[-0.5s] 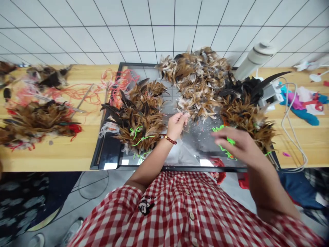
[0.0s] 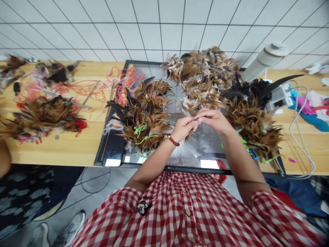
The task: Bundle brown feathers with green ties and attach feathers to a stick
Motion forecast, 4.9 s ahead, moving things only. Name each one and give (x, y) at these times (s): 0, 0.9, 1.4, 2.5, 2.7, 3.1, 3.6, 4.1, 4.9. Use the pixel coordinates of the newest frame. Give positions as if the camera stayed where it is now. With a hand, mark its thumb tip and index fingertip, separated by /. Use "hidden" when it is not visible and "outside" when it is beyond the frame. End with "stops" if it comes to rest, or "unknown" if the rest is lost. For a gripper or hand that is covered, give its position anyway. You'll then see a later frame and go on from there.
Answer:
small bunch of brown feathers: (193, 126) (181, 119) (185, 120) (187, 120) (179, 116) (181, 118) (183, 118) (187, 125) (180, 119)
left hand: (202, 120)/(198, 127) (180, 106)/(180, 111) (187, 109)/(186, 113) (190, 110)/(188, 117) (179, 106)/(179, 112) (180, 107)/(180, 111) (184, 108)/(184, 113) (194, 111)/(192, 120) (180, 107)/(181, 115)
right hand: (197, 120)/(194, 120) (190, 105)/(189, 109) (183, 112)/(188, 121) (188, 107)/(188, 110) (186, 108)/(185, 109) (184, 114)/(185, 116) (184, 114)/(187, 112) (189, 112)/(192, 114) (188, 98)/(185, 99)

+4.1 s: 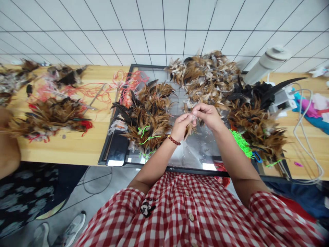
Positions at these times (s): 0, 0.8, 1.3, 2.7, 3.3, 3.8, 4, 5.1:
small bunch of brown feathers: (190, 126) (183, 120) (183, 119) (193, 125) (182, 119) (187, 120) (188, 121) (193, 128)
left hand: (196, 112)/(194, 121) (183, 109)/(183, 116) (182, 108)/(182, 114) (197, 116)/(197, 122) (180, 107)/(181, 115) (187, 111)/(187, 116) (189, 113)/(189, 114) (198, 112)/(199, 124)
right hand: (191, 112)/(194, 115) (190, 100)/(187, 101) (187, 115)/(190, 120) (194, 115)/(195, 118) (191, 121)/(191, 120) (191, 115)/(193, 118) (190, 115)/(191, 118) (197, 116)/(197, 119)

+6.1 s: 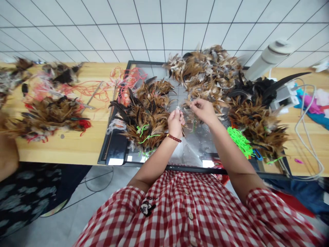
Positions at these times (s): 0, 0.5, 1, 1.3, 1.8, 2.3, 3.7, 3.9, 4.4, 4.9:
small bunch of brown feathers: (181, 117) (187, 121) (189, 122) (191, 121) (193, 127) (178, 118) (191, 121) (192, 123) (189, 119) (179, 118)
left hand: (179, 105)/(181, 114) (187, 109)/(187, 115) (190, 107)/(190, 117) (195, 111)/(193, 120) (201, 114)/(198, 122) (174, 107)/(178, 114) (196, 110)/(195, 118) (198, 112)/(195, 120) (192, 108)/(190, 118) (173, 108)/(177, 114)
right hand: (189, 107)/(189, 108) (193, 120)/(190, 121) (194, 113)/(195, 115) (193, 111)/(195, 114) (194, 114)/(194, 118) (185, 111)/(185, 113) (190, 113)/(187, 106) (192, 113)/(190, 114) (194, 111)/(185, 106) (188, 114)/(188, 112)

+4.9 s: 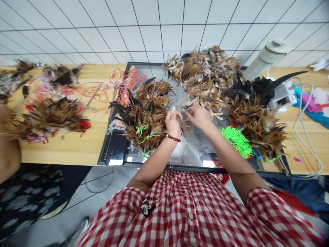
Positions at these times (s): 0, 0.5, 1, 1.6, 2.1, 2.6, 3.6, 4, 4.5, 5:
small bunch of brown feathers: (178, 118) (182, 118) (184, 119) (190, 123) (189, 121) (192, 121) (185, 121) (187, 121) (179, 118) (179, 119)
left hand: (173, 108)/(176, 114) (179, 107)/(181, 115) (182, 107)/(183, 114) (194, 111)/(193, 119) (192, 108)/(191, 119) (196, 111)/(194, 119) (180, 107)/(181, 115) (188, 110)/(188, 113) (173, 106)/(176, 113) (172, 106)/(176, 114)
right hand: (187, 114)/(187, 112) (186, 112)/(186, 115) (185, 114)/(182, 114) (190, 111)/(190, 114) (192, 112)/(185, 106) (189, 107)/(189, 113) (196, 97)/(202, 103) (190, 118)/(187, 117) (194, 111)/(190, 111) (186, 108)/(184, 109)

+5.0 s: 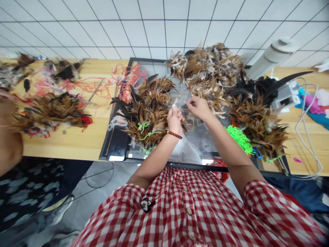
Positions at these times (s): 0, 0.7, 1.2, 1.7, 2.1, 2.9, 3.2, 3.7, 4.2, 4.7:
small bunch of brown feathers: (180, 117) (185, 117) (179, 117) (185, 115) (186, 117) (190, 114) (174, 110) (180, 112) (178, 113) (174, 111)
left hand: (175, 103)/(178, 111) (181, 103)/(183, 108) (173, 105)/(176, 111) (180, 101)/(182, 109) (183, 103)/(182, 110) (190, 101)/(188, 110) (172, 99)/(174, 107) (176, 100)/(178, 107) (172, 99)/(178, 105) (170, 98)/(174, 107)
right hand: (188, 105)/(186, 107) (181, 110)/(190, 107) (183, 97)/(182, 99) (177, 110)/(185, 112) (179, 113)/(189, 109) (182, 98)/(186, 103) (189, 104)/(186, 104) (181, 104)/(187, 99) (187, 106)/(191, 105) (187, 119)/(189, 120)

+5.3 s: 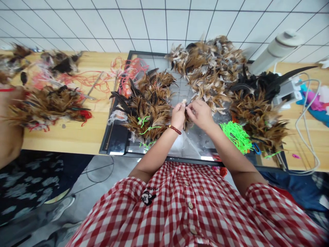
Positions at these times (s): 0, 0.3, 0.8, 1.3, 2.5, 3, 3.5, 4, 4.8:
small bunch of brown feathers: (185, 111) (184, 111) (189, 109) (187, 109) (192, 104) (187, 103) (190, 110) (224, 126) (214, 124)
green tie: hidden hidden hidden hidden hidden (226, 126) (236, 126) (235, 125) (252, 126)
right hand: (187, 108)/(187, 111) (188, 104)/(190, 102) (191, 104)/(190, 99) (192, 103)/(195, 99) (205, 97)/(205, 97) (228, 123)/(224, 124) (240, 124)/(237, 123) (238, 123)/(236, 123) (255, 124)/(257, 120)

